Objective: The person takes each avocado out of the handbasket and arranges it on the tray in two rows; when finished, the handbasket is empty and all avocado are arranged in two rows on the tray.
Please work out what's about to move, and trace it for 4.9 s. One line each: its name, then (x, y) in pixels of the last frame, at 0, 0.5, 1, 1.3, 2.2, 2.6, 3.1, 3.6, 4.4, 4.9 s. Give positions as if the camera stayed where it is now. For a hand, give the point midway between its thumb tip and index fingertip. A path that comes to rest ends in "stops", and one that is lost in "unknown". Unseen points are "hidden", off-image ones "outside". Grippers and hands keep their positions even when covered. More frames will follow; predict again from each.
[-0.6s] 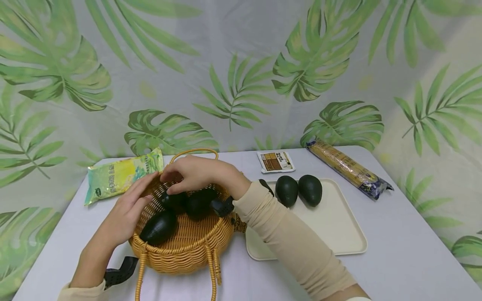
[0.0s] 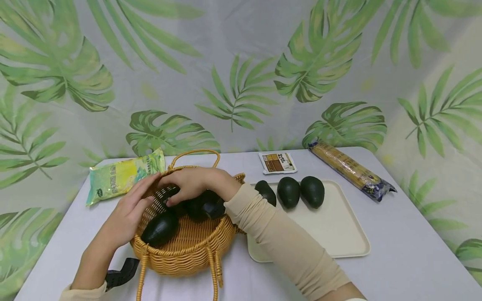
dark green avocado: (175, 200) (175, 201) (180, 205) (180, 207) (182, 209) (180, 209) (176, 211) (173, 211) (178, 208) (180, 208)
right hand: (165, 195) (175, 204) (178, 212) (178, 212) (181, 213) (182, 213) (177, 213) (173, 210) (176, 209) (179, 208)

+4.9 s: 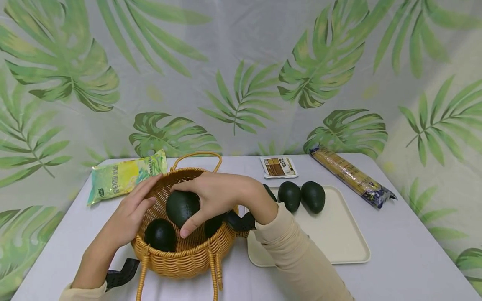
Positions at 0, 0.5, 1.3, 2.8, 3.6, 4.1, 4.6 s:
dark green avocado: (183, 209) (189, 210) (208, 205) (250, 210) (262, 216) (272, 223) (276, 227)
right hand: (181, 209) (186, 210) (206, 205) (251, 212) (263, 218) (271, 225) (272, 229)

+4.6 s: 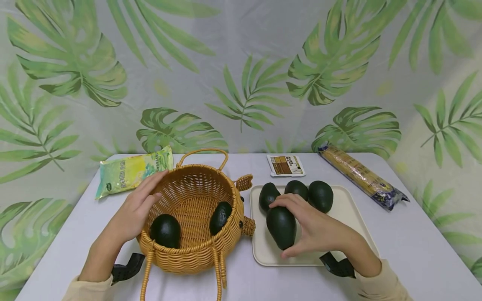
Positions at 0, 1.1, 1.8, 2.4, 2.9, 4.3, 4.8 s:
dark green avocado: (282, 227) (280, 235) (280, 238) (281, 238) (285, 237) (286, 244) (286, 244)
right hand: (277, 229) (277, 236) (276, 239) (279, 237) (281, 235) (272, 210) (255, 196)

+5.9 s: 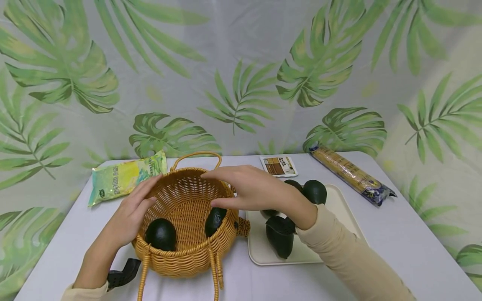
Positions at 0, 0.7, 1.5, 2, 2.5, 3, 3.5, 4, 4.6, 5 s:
dark green avocado: (215, 221) (215, 221) (215, 221) (210, 226) (208, 227) (206, 230) (205, 231) (201, 230) (199, 232) (197, 232)
right hand: (211, 191) (196, 202) (201, 221) (208, 225) (213, 228) (209, 231) (212, 228) (201, 229) (206, 230) (198, 231)

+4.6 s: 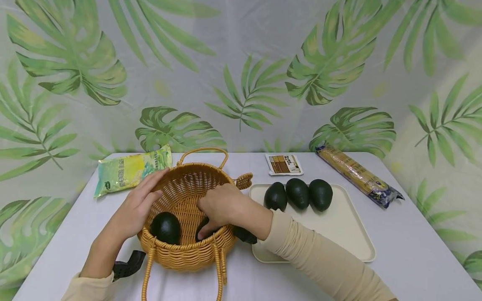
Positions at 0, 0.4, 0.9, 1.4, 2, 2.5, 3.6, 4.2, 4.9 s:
dark green avocado: (205, 228) (203, 228) (200, 227) (200, 229) (200, 230) (200, 231) (196, 229) (193, 223) (202, 212)
right hand: (210, 226) (202, 226) (202, 227) (203, 230) (206, 232) (204, 231) (203, 231) (193, 218) (205, 206)

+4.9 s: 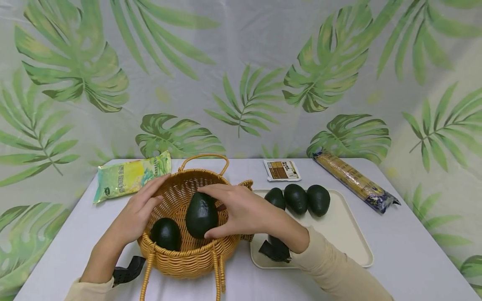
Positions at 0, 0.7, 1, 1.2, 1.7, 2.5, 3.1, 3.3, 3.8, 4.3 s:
dark green avocado: (202, 216) (212, 212) (221, 211) (230, 214) (248, 218) (273, 210) (294, 210) (297, 212) (308, 215) (313, 223)
right hand: (204, 210) (218, 208) (227, 207) (235, 210) (253, 213) (278, 205) (298, 205) (300, 205) (310, 209) (313, 217)

